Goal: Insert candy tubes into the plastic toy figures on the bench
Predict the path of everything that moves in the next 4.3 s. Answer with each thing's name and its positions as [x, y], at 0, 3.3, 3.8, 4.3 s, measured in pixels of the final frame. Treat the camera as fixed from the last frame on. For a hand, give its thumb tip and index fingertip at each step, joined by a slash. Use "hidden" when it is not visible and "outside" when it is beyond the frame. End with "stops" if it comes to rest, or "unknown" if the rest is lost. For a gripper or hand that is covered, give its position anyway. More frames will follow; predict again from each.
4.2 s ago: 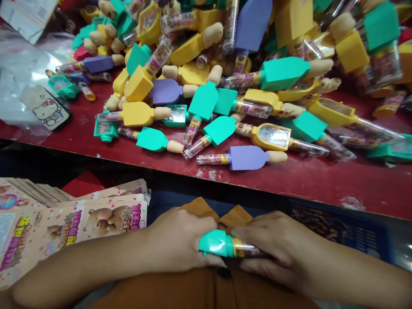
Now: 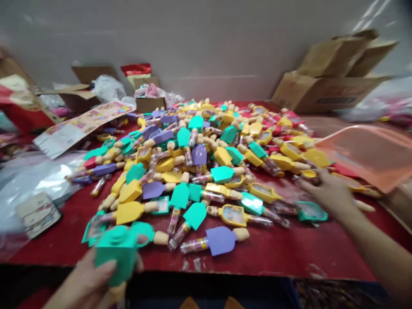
yellow popsicle-shaped toy: hidden hidden [106, 193] [185, 308]
left hand: [128, 266]/[146, 240] [108, 160]/[105, 156] [78, 198]/[92, 203] outside

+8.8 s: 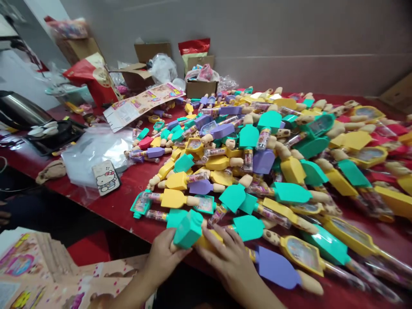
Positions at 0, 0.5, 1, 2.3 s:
green popsicle-shaped toy: [187, 231] hidden hidden outside
yellow popsicle-shaped toy: [209, 241] [214, 229] stops
right hand: [208, 247]/[194, 242] [396, 264]/[365, 244] [388, 199]/[395, 198] outside

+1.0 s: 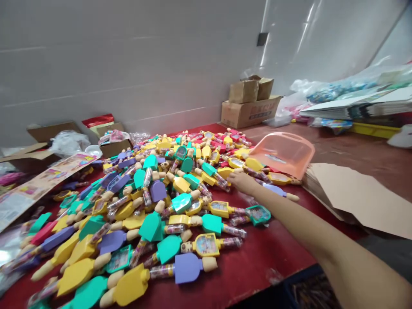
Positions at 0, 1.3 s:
left hand: [152, 237]/[159, 232] outside
right hand: [224, 182]/[227, 180] outside

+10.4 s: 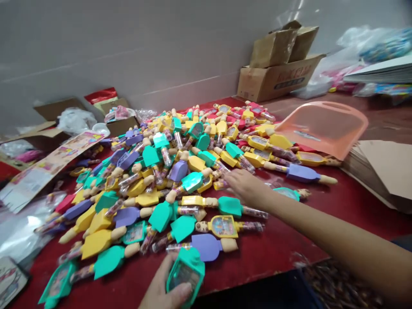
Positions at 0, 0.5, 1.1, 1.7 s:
green popsicle-shaped toy: [185, 275] outside outside outside
clear candy tube with yellow cap: [223, 171] outside outside outside
left hand: [190, 286]/[192, 263] outside outside outside
right hand: [224, 193]/[222, 190] outside outside outside

